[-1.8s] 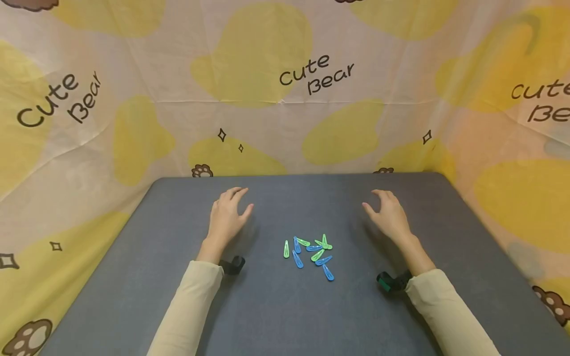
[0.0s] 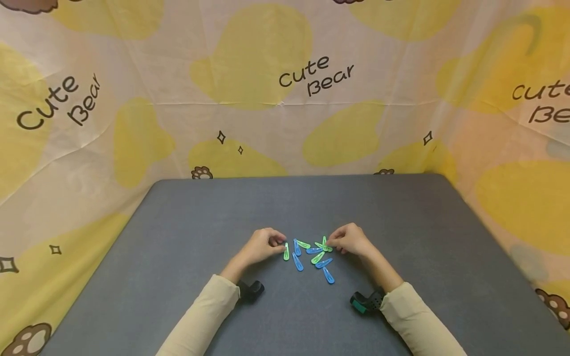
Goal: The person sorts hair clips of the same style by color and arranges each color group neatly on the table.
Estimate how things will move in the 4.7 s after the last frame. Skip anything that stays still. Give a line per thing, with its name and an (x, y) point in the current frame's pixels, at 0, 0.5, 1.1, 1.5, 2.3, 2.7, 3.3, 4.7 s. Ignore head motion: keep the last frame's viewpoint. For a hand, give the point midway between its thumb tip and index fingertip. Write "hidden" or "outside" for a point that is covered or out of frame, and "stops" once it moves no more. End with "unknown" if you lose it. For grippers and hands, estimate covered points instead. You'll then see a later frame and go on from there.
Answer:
green snap hair clip: (287, 252) (286, 252) (287, 253) (285, 248) (285, 229) (286, 222) (288, 215) (288, 212)
left hand: (282, 246) (284, 248) (284, 249) (283, 244) (282, 225) (283, 219) (284, 213) (285, 210)

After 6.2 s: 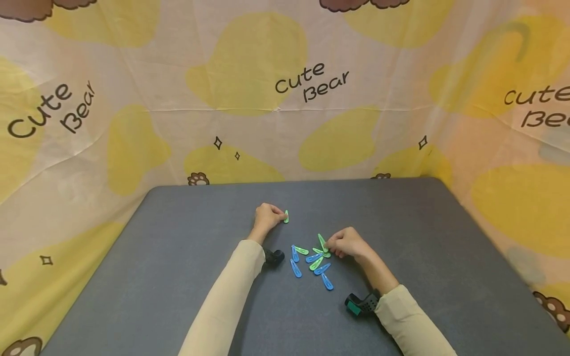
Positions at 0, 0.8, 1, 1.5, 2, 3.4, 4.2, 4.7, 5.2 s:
green snap hair clip: (322, 242) (315, 229) (312, 226) (308, 220) (301, 215) stops
right hand: (324, 249) (316, 237) (313, 234) (309, 226) (302, 220) stops

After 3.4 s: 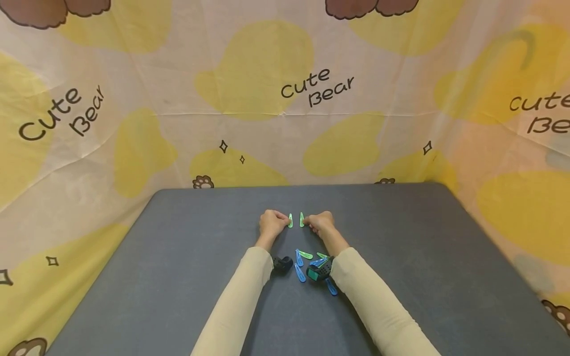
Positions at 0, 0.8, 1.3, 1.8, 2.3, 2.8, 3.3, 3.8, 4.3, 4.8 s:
right hand: (304, 224) (303, 224) (303, 224) (306, 224) (308, 230) (312, 240) (319, 250) (324, 255) (327, 258) (326, 260)

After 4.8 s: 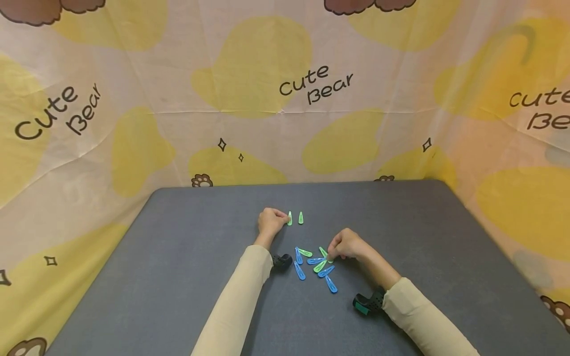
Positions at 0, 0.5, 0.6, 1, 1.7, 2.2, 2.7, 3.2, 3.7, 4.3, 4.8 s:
green snap hair clip: (325, 254) (326, 254) (326, 254) (326, 254) (323, 245) (321, 234) (317, 227) (316, 221) (314, 217) stops
right hand: (326, 258) (328, 259) (328, 260) (329, 260) (326, 251) (323, 240) (319, 232) (318, 227) (314, 222) stops

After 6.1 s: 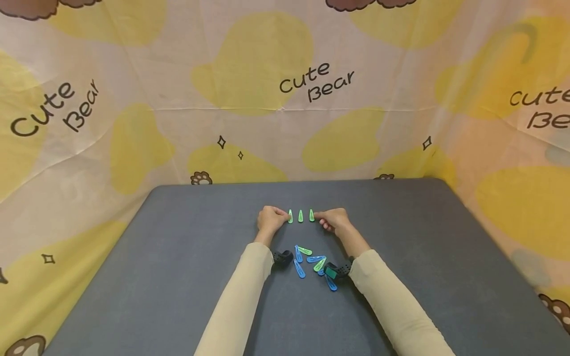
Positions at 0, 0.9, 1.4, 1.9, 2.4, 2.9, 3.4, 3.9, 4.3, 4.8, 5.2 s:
right hand: (314, 217) (314, 231) (310, 238) (306, 247) (305, 251) (305, 253) (304, 254) (306, 254) (307, 253) stops

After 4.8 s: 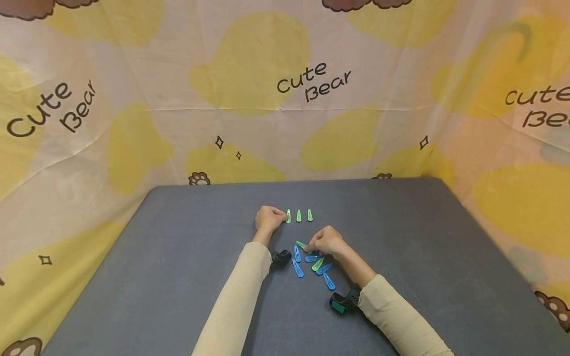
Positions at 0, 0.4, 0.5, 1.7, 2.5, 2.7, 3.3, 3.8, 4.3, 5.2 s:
green snap hair clip: (303, 246) (305, 242) (306, 242) (315, 223) (318, 213) stops
right hand: (305, 252) (305, 248) (305, 248) (314, 229) (318, 219) stops

